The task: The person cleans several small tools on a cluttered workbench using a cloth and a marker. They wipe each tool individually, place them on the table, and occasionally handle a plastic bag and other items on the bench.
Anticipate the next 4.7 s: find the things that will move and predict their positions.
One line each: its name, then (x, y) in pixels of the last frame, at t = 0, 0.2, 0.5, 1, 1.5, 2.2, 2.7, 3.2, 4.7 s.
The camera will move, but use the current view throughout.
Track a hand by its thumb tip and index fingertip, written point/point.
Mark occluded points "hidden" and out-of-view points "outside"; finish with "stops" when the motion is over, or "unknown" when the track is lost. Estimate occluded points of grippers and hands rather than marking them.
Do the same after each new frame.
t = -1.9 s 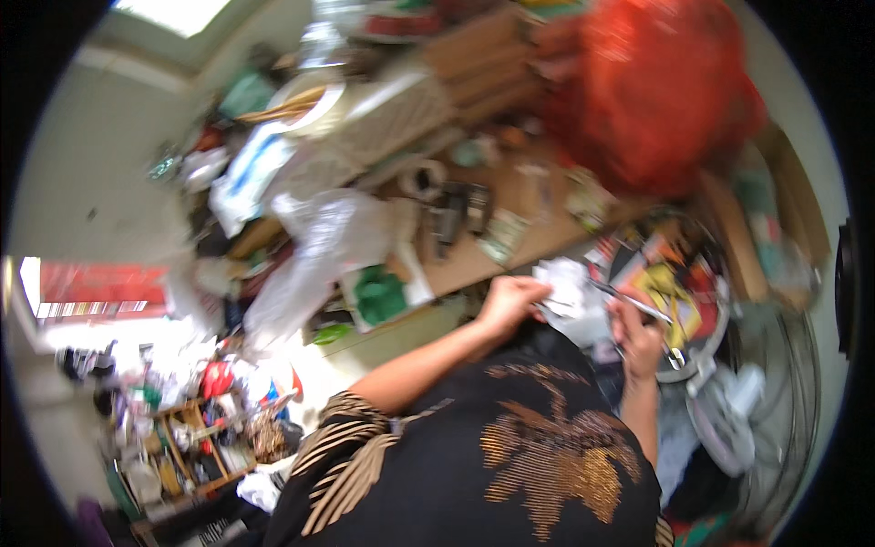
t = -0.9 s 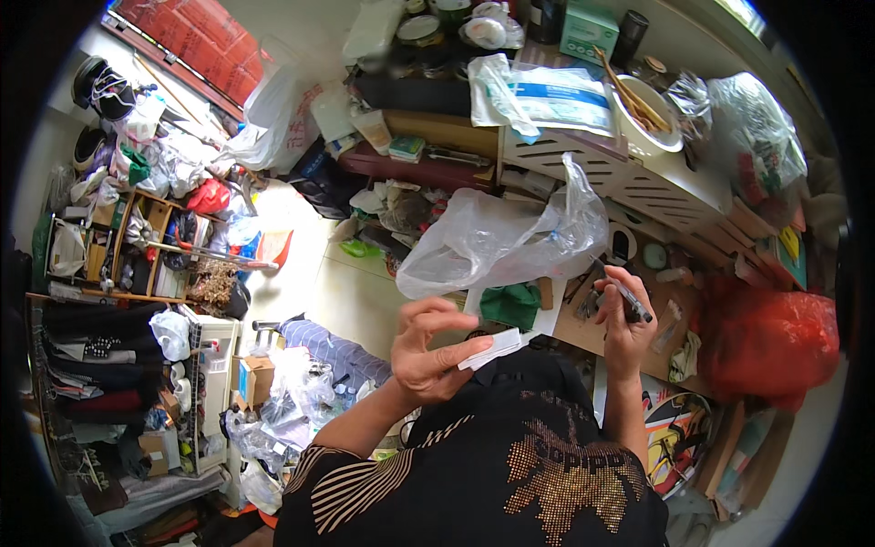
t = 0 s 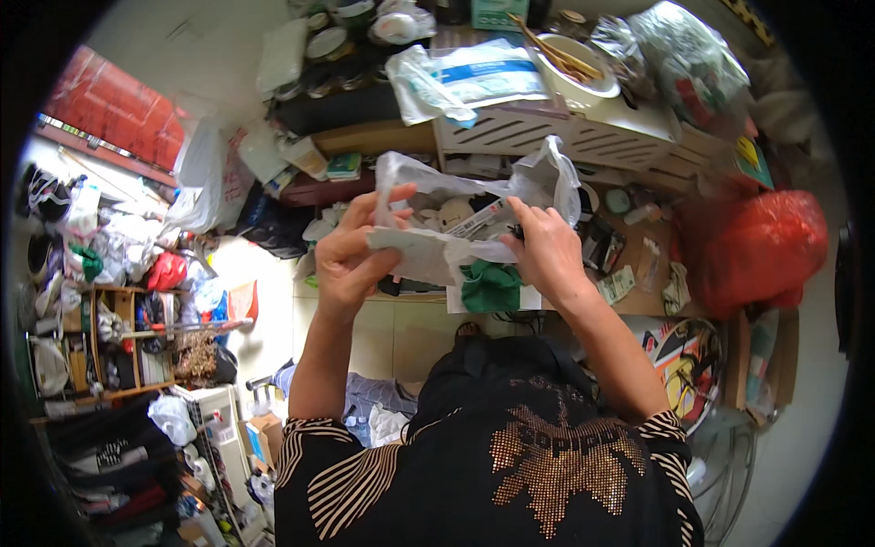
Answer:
small stack of white paper slips: (413, 254) (388, 233) (334, 269) (643, 352) (647, 349) (655, 357) (664, 354) (664, 354) (678, 385)
black and clear gel pen: (481, 220) (579, 285) (634, 338) (679, 383) (698, 404) (696, 423) (698, 392) (718, 373) (713, 355)
translucent white plastic bag: (479, 208) (476, 219) (498, 214) stops
thin white pencil with pink end: hidden hidden hidden hidden hidden hidden (699, 404) (710, 387) (708, 361)
black ballpoint pen: hidden hidden hidden hidden hidden hidden (692, 416) (711, 393) (712, 374)
left hand: (392, 258)/(407, 239) (358, 240)/(365, 224) (350, 259)/(359, 242) (641, 340)/(641, 341) (645, 344)/(645, 340) (654, 350)/(653, 348) (662, 346)/(660, 347) (665, 344)/(662, 345) (678, 374)/(676, 375)
right hand: (523, 237)/(510, 212) (568, 257)/(565, 239) (627, 320)/(626, 317) (673, 434)/(669, 437) (693, 409)/(698, 410) (687, 421)/(686, 424) (699, 399)/(699, 384) (704, 387)/(726, 358) (704, 357)/(721, 342)

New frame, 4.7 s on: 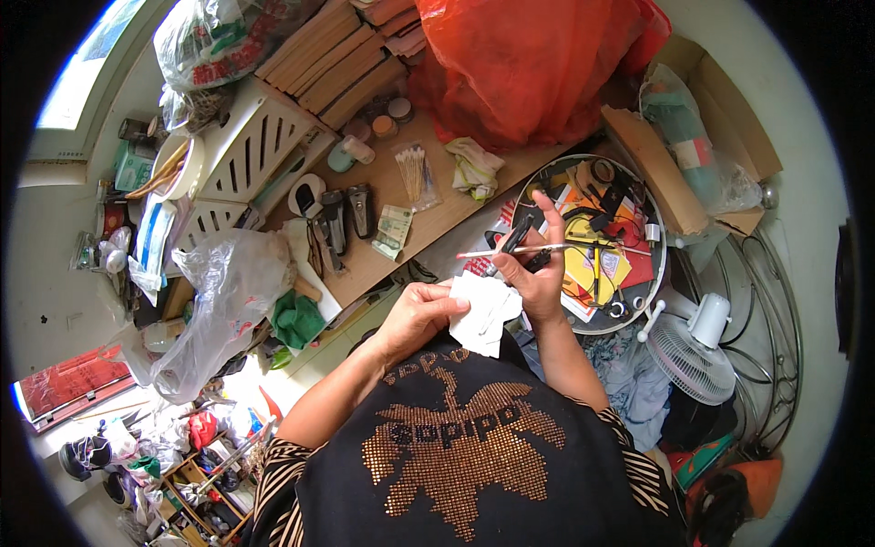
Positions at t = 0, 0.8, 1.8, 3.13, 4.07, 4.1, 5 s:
small stack of white paper slips: (483, 312) (449, 266) (451, 270) (445, 268) (423, 241) (423, 241) (361, 258)
black and clear gel pen: (515, 237) (542, 259) (512, 267) (527, 260) (519, 254) (519, 254) (499, 258)
black ballpoint pen: (536, 261) (550, 277) (508, 281) (524, 276) (522, 281) (522, 280) (498, 287)
left hand: (461, 304)/(476, 300) (434, 269)/(443, 271) (437, 270)/(448, 275) (429, 267)/(440, 271) (413, 246)/(417, 249) (414, 246)/(418, 249) (355, 273)/(359, 274)
right hand: (494, 254)/(525, 205) (525, 255)/(529, 253) (482, 263)/(490, 260) (497, 257)/(504, 255) (525, 243)/(521, 248) (524, 244)/(520, 249) (498, 250)/(496, 255)

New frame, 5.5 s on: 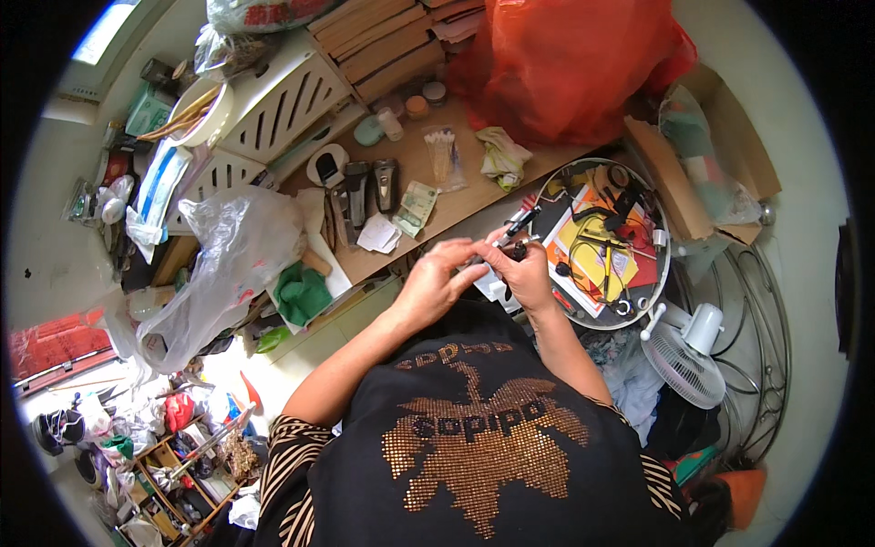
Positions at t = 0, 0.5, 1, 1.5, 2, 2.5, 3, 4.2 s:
black and clear gel pen: (513, 228) (500, 226) (489, 215) (452, 239) (414, 273) (413, 263) (414, 262) (390, 250)
thin white pencil with pink end: (500, 243) (509, 243) (504, 233) (522, 244) (432, 227) (426, 226) (415, 229) (475, 234)
black ballpoint pen: (514, 253) (535, 255) (543, 262) (474, 237) (426, 221) (417, 221) (410, 223) hidden
left hand: (480, 271)/(478, 255) (483, 265)/(496, 279) (477, 261)/(494, 275) (434, 264)/(436, 256) (396, 286)/(391, 277) (403, 278)/(397, 270) (405, 276)/(399, 266) (382, 268)/(379, 265)
right hand: (482, 247)/(488, 245) (503, 246)/(497, 237) (510, 245)/(524, 227) (503, 222)/(499, 225) (404, 227)/(412, 228) (402, 228)/(413, 228) (396, 228)/(407, 226) (452, 226)/(456, 220)

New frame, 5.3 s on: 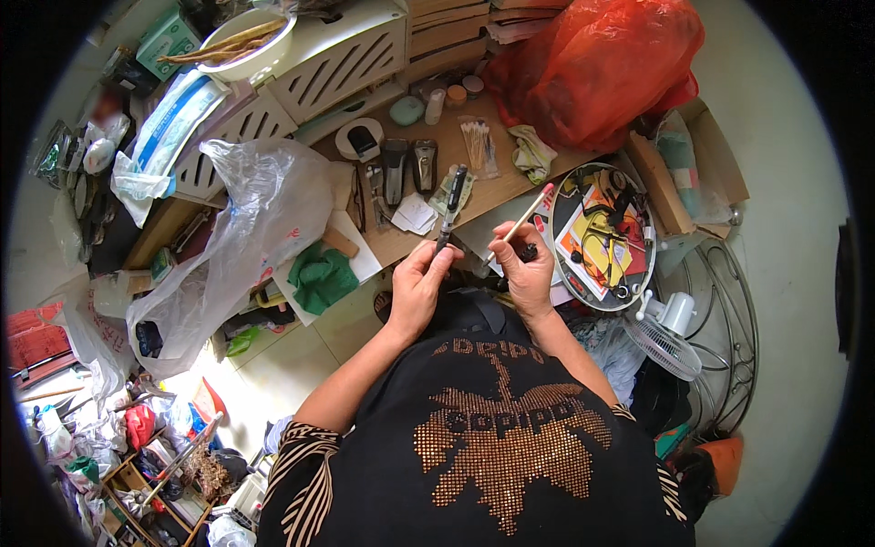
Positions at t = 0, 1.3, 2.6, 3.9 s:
black and clear gel pen: (451, 206) (451, 198) (453, 208) (485, 183)
thin white pencil with pink end: (522, 220) (624, 246) hidden hidden
black ballpoint pen: (528, 253) hidden hidden (595, 233)
slim dark pen: hidden hidden (592, 223) (580, 253)
left hand: (448, 252)/(457, 257) (454, 239)/(458, 241) (464, 220)/(464, 220) (501, 176)/(508, 185)
right hand: (494, 241)/(499, 230) (631, 257)/(636, 249) (597, 238)/(598, 233) (585, 248)/(580, 248)

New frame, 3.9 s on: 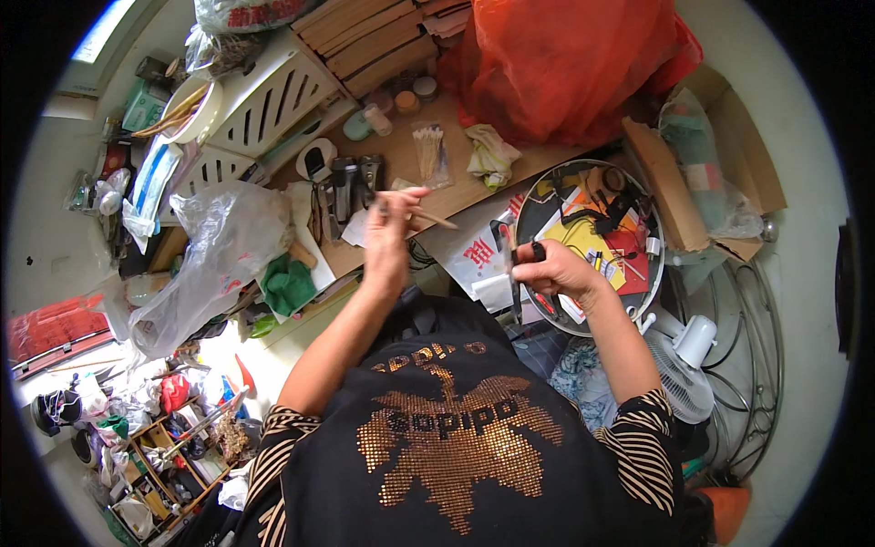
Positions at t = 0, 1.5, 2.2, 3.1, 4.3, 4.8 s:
black and clear gel pen: (381, 208) (399, 263) (400, 258) (336, 230) (362, 234) (364, 231)
black ballpoint pen: (536, 253) (398, 227) (406, 221) (391, 232) (391, 234) (398, 226)
slim dark pen: (513, 278) (399, 219) (407, 213) (396, 219) (385, 224) (392, 222)
left hand: (397, 199)/(413, 206) (375, 268)/(379, 259) (378, 265)/(381, 259) (341, 241)/(349, 238) (366, 234)/(376, 231) (367, 232)/(378, 231)
right hand: (516, 272)/(516, 271) (380, 233)/(390, 232) (391, 230)/(400, 229) (394, 217)/(384, 215) (377, 231)/(381, 225) (388, 225)/(394, 220)

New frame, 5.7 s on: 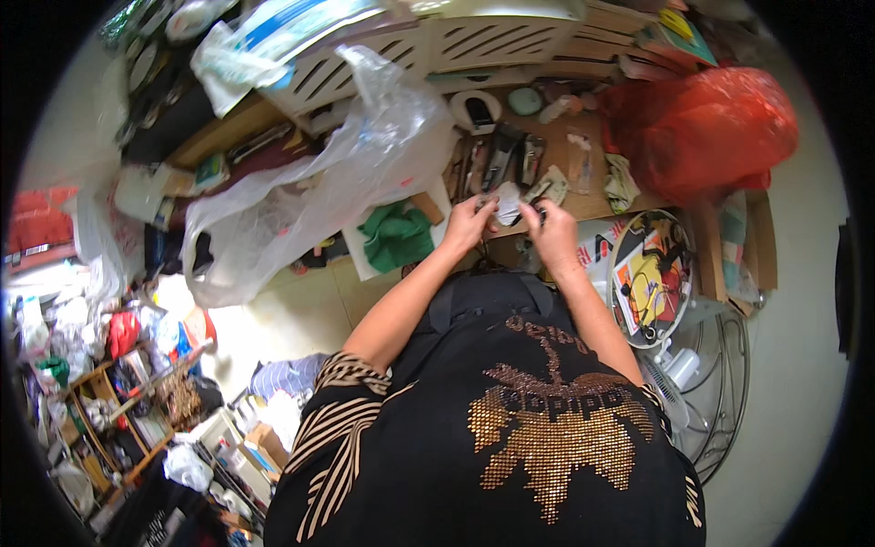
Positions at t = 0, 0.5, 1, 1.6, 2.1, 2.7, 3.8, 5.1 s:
black and clear gel pen: (484, 204) (473, 197) (461, 189) (481, 197) (470, 190) (478, 206) (481, 196) (560, 243)
black ballpoint pen: (539, 213) hidden hidden hidden (644, 254) (530, 203) (552, 227) hidden
yellow and black pen: hidden hidden (654, 304) (638, 302) (651, 240) (530, 195) (548, 210) (580, 207)
left hand: (494, 201)/(498, 202) (503, 211)/(513, 212) (474, 192)/(473, 207) (491, 201)/(488, 217) (482, 193)/(482, 196) (492, 205)/(482, 204) (494, 196)/(492, 199) (568, 253)/(577, 230)
right hand: (521, 206)/(533, 208) (502, 233)/(503, 223) (641, 285)/(627, 294) (632, 309)/(637, 308) (627, 253)/(627, 252) (513, 198)/(511, 197) (538, 222)/(541, 206) (557, 228)/(555, 210)

